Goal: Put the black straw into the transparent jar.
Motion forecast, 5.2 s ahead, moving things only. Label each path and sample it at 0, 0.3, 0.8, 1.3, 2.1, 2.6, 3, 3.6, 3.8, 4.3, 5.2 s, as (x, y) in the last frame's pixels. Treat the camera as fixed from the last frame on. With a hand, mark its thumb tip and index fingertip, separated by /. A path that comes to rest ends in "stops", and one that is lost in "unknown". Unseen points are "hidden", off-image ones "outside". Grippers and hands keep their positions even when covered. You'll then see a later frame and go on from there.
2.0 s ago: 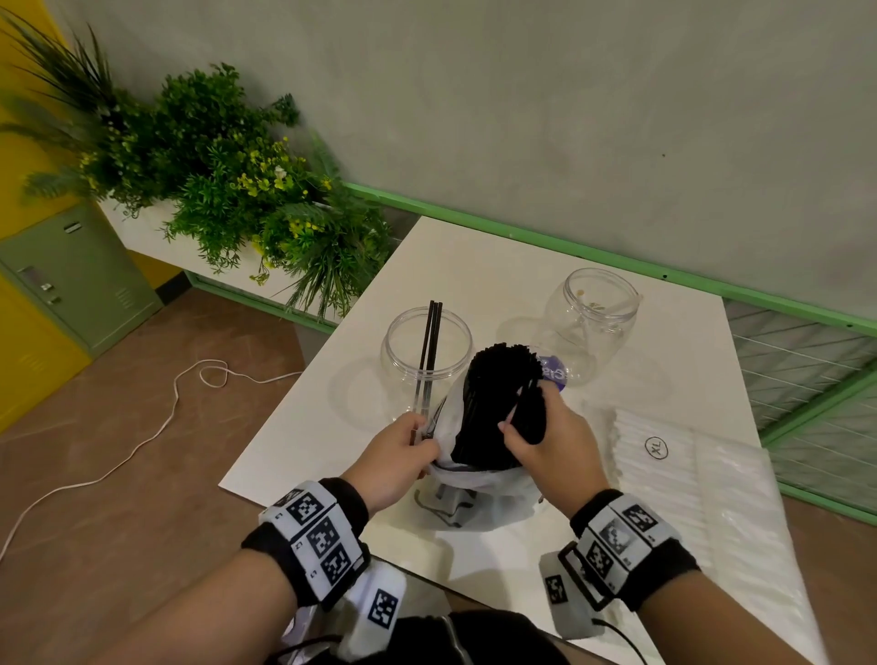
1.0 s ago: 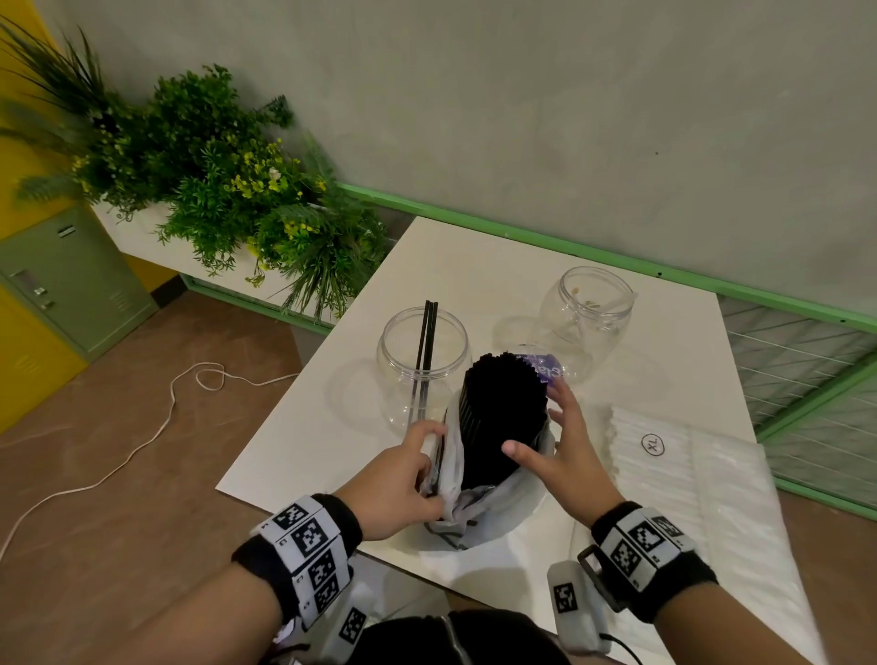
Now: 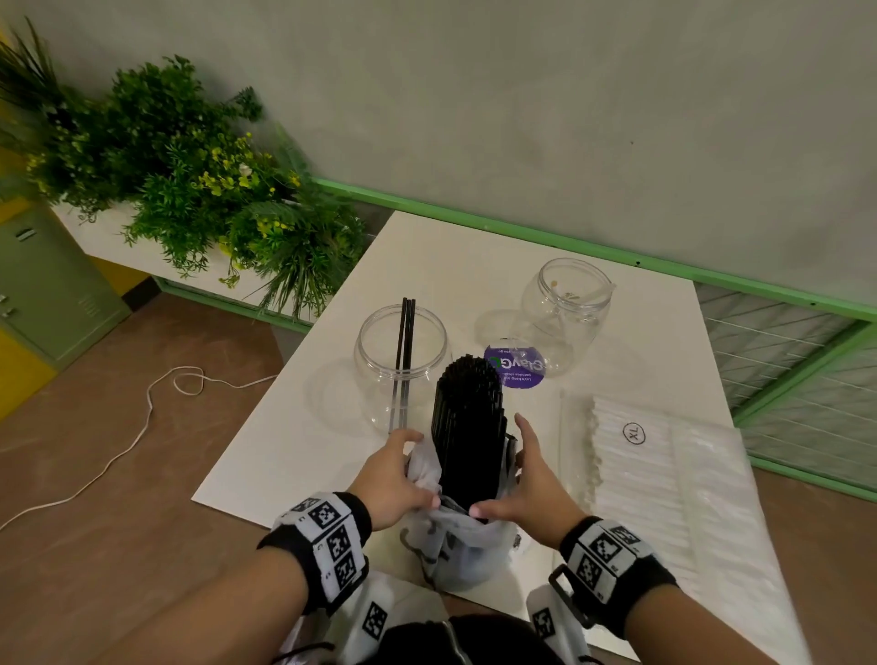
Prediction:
plastic bag of black straws: (466, 480) (478, 477) (498, 455) (510, 443) (504, 436) (428, 471) (314, 442) (268, 396) (260, 397) (263, 400) (273, 401)
bunch of black straws: hidden hidden hidden hidden hidden hidden hidden hidden hidden (322, 382) (313, 339)
left hand: (440, 504)/(426, 444) (448, 499)/(450, 470) (437, 453)/(445, 460) (442, 439)/(458, 454) (460, 473)/(456, 399) (429, 517)/(418, 471) (312, 474)/(305, 438) (261, 421)/(255, 381) (257, 423)/(252, 383) (253, 427)/(261, 386) (256, 416)/(255, 380)
right hand: (471, 514)/(514, 420) (470, 516)/(498, 439) (508, 467)/(521, 436) (500, 496)/(528, 420) (484, 463)/(509, 416) (425, 503)/(439, 428) (308, 470)/(329, 400) (255, 416)/(290, 365) (257, 404)/(298, 354) (273, 400)/(292, 377) (267, 330)/(279, 334)

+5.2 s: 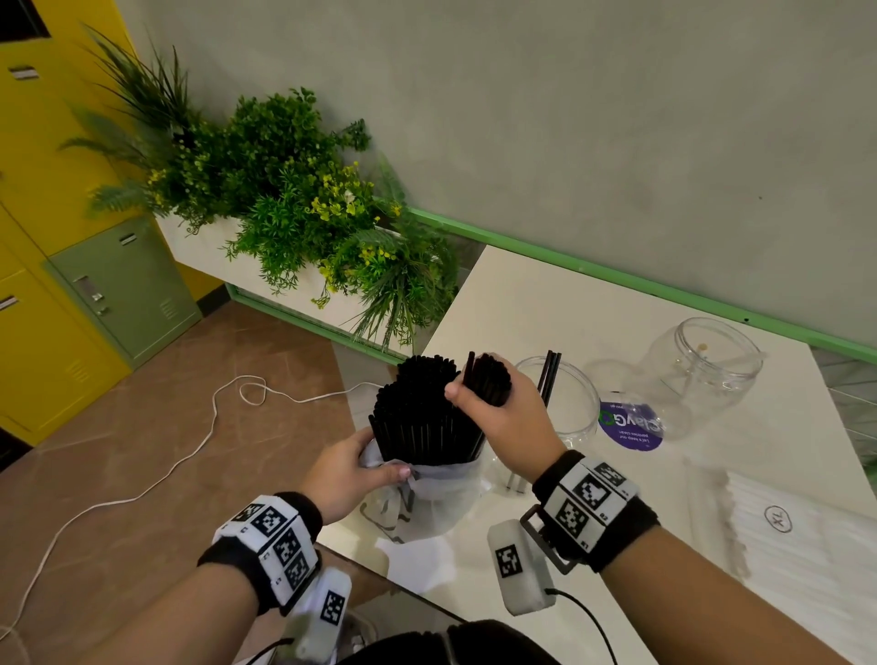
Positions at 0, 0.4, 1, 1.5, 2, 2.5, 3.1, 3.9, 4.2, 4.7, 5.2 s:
bunch of black straws: (485, 395) (497, 374) (626, 337) (540, 432) (529, 433) (539, 423) (543, 424) stops
left hand: (406, 466)/(397, 423) (407, 469)/(401, 430) (404, 470)/(398, 438) (403, 470)/(399, 441) (402, 471)/(396, 445) (401, 472)/(397, 447) (399, 474)/(397, 450) (395, 476)/(395, 453) (396, 476)/(395, 452) (402, 466)/(391, 441) (393, 466)/(388, 441)
right hand: (449, 384)/(458, 388) (472, 347)/(475, 344) (629, 273)/(641, 266) (535, 380)/(548, 374) (539, 376)/(552, 346) (567, 363)/(560, 354) (569, 361)/(570, 353) (573, 345)/(568, 329) (423, 450)/(466, 369) (425, 437)/(446, 432) (429, 423)/(441, 422)

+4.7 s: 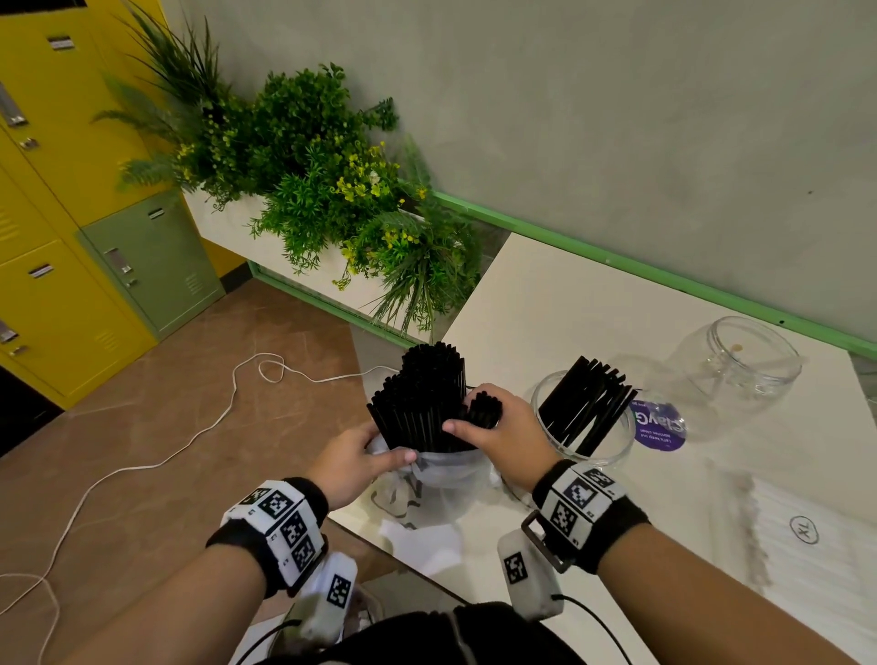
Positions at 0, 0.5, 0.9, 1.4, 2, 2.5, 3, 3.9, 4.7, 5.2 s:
bunch of black straws: (481, 413) (478, 407) (507, 368) (558, 331) (646, 343) (644, 369) (562, 419) stops
right hand: (445, 423)/(466, 419) (450, 410)/(462, 410) (496, 327)/(504, 318) (581, 262)/(608, 217) (696, 287)/(738, 246) (700, 309)/(743, 272) (576, 365)/(590, 354) (614, 350)/(602, 346) (608, 432)/(599, 429) (575, 393)/(588, 344)

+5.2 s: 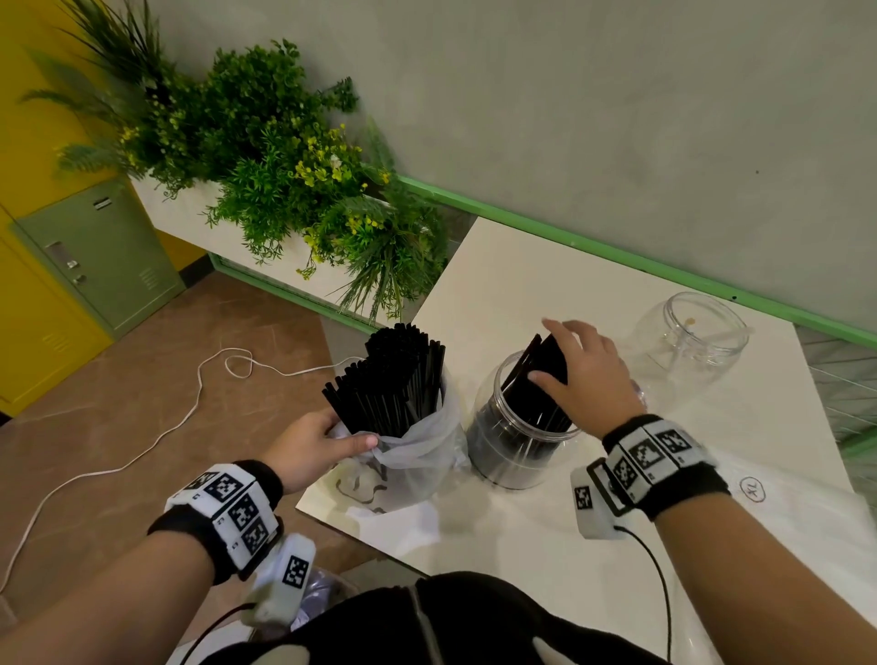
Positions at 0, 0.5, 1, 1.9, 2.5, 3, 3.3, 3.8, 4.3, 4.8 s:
bunch of black straws: (530, 398) (529, 399) (526, 388) (531, 396) (547, 377) (547, 377) (547, 377) hidden hidden hidden
bunch of black straws: hidden hidden hidden hidden hidden (441, 385) (439, 389) (469, 337) (546, 301) (627, 316)
right hand: (537, 371)/(549, 322) (531, 358)/(542, 314) (528, 323)/(537, 332) (525, 337)/(538, 312) (392, 397)/(408, 343) (404, 401)/(424, 396) (411, 395)/(415, 395) (472, 281)/(482, 242) (571, 208)/(601, 180) (679, 239)/(719, 206)

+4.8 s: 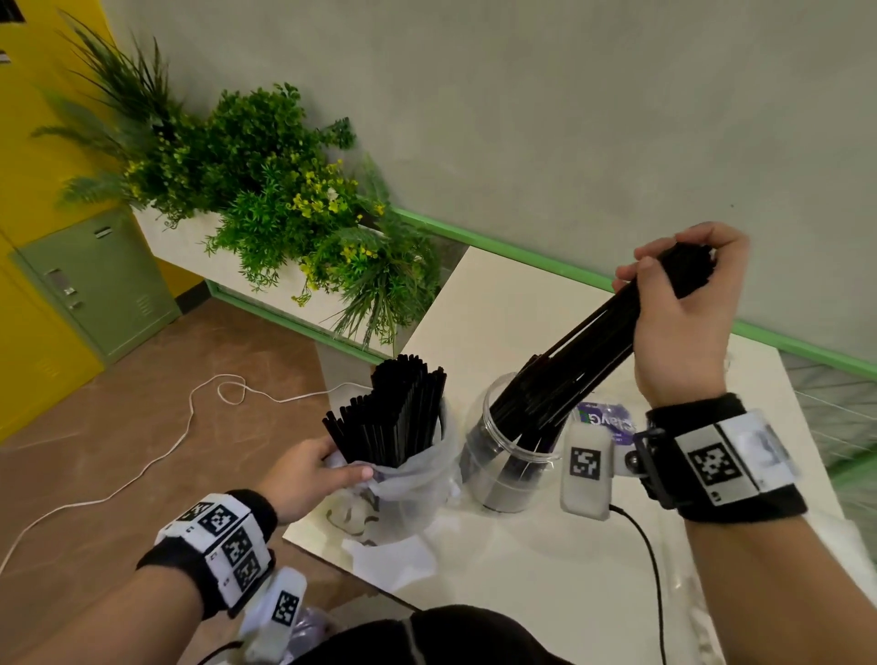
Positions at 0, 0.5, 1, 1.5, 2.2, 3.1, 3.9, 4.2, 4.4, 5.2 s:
bunch of black straws: (603, 343) (543, 400) (527, 415) (532, 413) (528, 412) (529, 407) (515, 420) (515, 417) (516, 416) (527, 415)
left hand: (372, 467)/(371, 453) (369, 473)/(367, 460) (370, 474)/(364, 472) (365, 476)/(363, 466) (369, 472)/(365, 469) (364, 471)/(363, 460) (364, 472)/(336, 481) (367, 473)/(334, 486) (372, 472)/(349, 485) (369, 471)/(331, 487)
right hand: (649, 272)/(682, 242) (566, 354)/(580, 340) (524, 378)/(525, 373) (555, 369)/(565, 360) (523, 399)/(555, 348) (526, 354)/(532, 347) (512, 361)/(507, 360) (510, 361)/(512, 356) (512, 354)/(510, 355) (537, 446)/(573, 393)

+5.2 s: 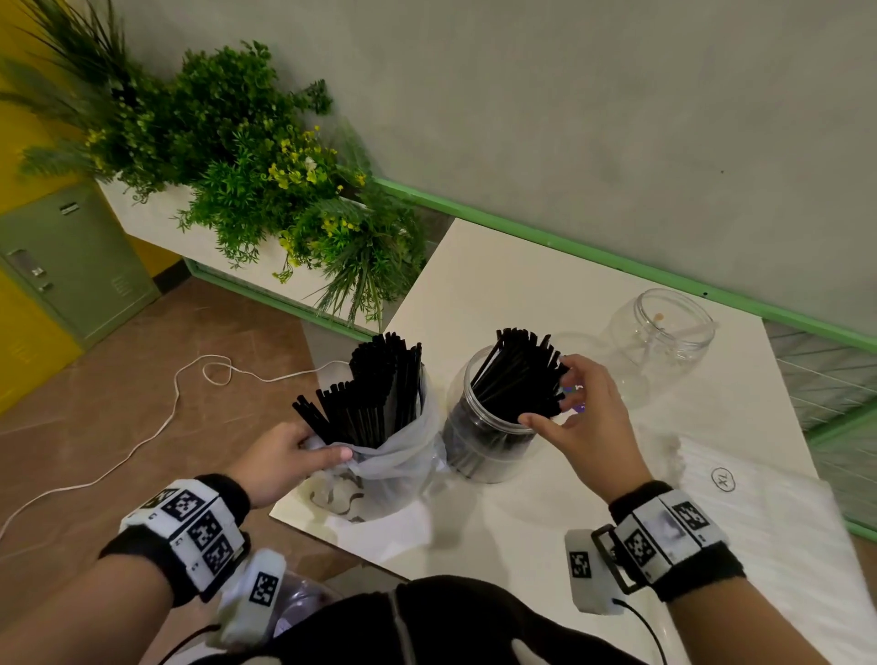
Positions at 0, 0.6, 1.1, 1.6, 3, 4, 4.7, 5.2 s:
bunch of black straws: (513, 388) (497, 391) (498, 387) (497, 384) (502, 387) (522, 368) stops
bunch of black straws: hidden hidden hidden hidden hidden hidden (388, 402) (422, 402)
left hand: (352, 448)/(314, 465) (345, 454)/(320, 472) (342, 448)/(308, 464) (344, 449)/(300, 461) (343, 452)/(299, 465) (344, 450)/(311, 468) (343, 449)/(352, 439) (349, 450)/(349, 426)
right hand: (522, 419)/(558, 365) (490, 348)/(499, 324) (498, 331)/(503, 308) (497, 368)/(486, 329) (499, 383)/(506, 329) (400, 404)/(421, 325) (360, 427)/(373, 388) (387, 413)/(408, 412)

